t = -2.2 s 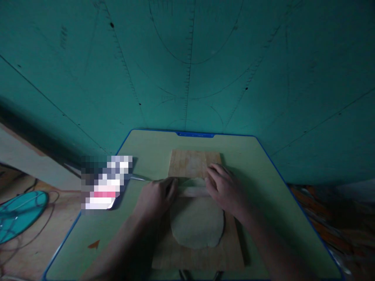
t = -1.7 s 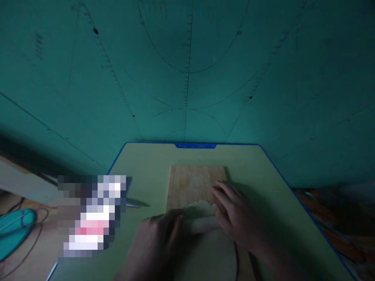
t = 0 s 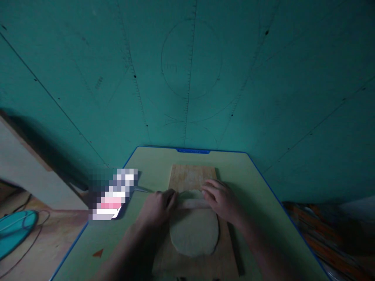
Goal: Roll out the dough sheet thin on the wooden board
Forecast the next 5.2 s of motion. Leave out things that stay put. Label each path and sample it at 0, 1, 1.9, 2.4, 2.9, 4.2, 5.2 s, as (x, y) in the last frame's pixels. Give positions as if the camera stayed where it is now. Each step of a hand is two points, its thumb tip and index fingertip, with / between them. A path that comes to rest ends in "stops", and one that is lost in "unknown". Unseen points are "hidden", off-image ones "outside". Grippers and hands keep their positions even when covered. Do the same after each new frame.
wooden rolling pin: (190, 204) (196, 199) (191, 189) (191, 189) (192, 190) (192, 191) (190, 186)
left hand: (176, 194)/(174, 205) (180, 192)/(176, 190) (183, 179)/(178, 177) unknown
right hand: (204, 191)/(199, 190) (215, 191)/(213, 193) (203, 175)/(202, 173) (204, 173)/(203, 173) (202, 176)/(202, 177) (203, 177)/(202, 179) (204, 166)/(203, 168)

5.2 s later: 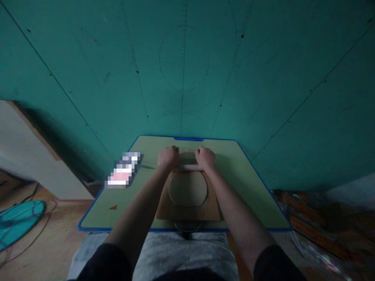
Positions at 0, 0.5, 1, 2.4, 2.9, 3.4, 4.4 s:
wooden rolling pin: (187, 167) (187, 170) (188, 173) (187, 179) (187, 180) (188, 177) (188, 170)
left hand: (177, 149)/(176, 153) (181, 158)/(177, 157) unknown
right hand: (198, 150)/(198, 153) (196, 159)/(198, 157) (193, 166)/(195, 161) (191, 183)/(197, 176) (189, 182)/(196, 173) (189, 178)/(197, 172) (197, 161)/(198, 162)

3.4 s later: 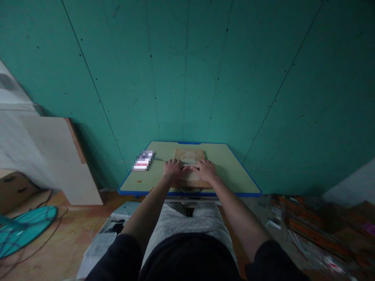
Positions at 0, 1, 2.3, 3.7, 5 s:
left hand: (188, 166)/(180, 165) (184, 157)/(181, 158) (183, 155)/(178, 155) (189, 175)/(182, 165) (184, 158)/(181, 161)
right hand: (191, 167)/(196, 165) (196, 157)/(197, 159) (197, 155)/(198, 156) (198, 175)/(200, 165) (197, 159)/(196, 159)

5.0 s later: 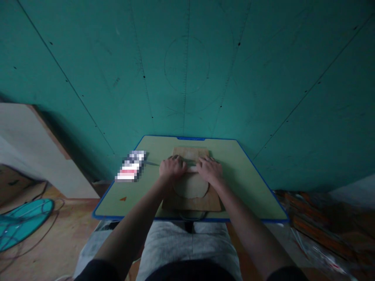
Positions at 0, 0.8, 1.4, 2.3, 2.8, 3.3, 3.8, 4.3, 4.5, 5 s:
left hand: (183, 161)/(180, 163) (183, 161)/(181, 164) (183, 157)/(179, 159) (182, 161)/(179, 164) (183, 160)/(180, 162) (183, 156)/(178, 159) (181, 152)/(179, 155) (181, 153)/(179, 156) (183, 155)/(180, 158) (183, 165)/(181, 166)
right hand: (200, 163)/(198, 160) (200, 162)/(199, 162) (197, 158)/(199, 157) (199, 161)/(197, 159) (199, 160)/(198, 160) (197, 157)/(196, 154) (197, 154)/(196, 152) (199, 153)/(197, 155) (199, 155)/(198, 157) (199, 163)/(197, 163)

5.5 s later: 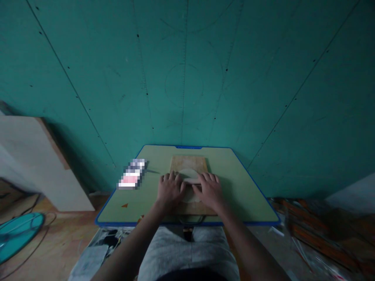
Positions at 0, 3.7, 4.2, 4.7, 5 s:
wooden rolling pin: (189, 180) (183, 198) stops
right hand: (194, 184)/(196, 175) (204, 209)/(201, 194) stops

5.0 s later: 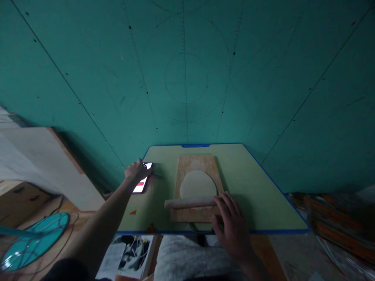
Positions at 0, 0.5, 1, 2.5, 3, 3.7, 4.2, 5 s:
wooden rolling pin: (193, 202) (194, 202) (195, 203) (195, 187) (201, 200) (203, 191) (207, 185) (212, 199)
left hand: (151, 167)/(141, 164) (142, 163)/(139, 163) (167, 190)/(168, 185) (192, 184)/(186, 175) (199, 216)/(195, 196) (187, 190)/(189, 189) (199, 173)/(197, 175) (203, 200)/(201, 184)
right hand: (216, 214)/(213, 198) (216, 214)/(213, 198) (216, 214)/(213, 198) (205, 174)/(203, 168) (227, 215)/(220, 190) (223, 192)/(217, 180) (217, 175)/(216, 171) (226, 199)/(220, 185)

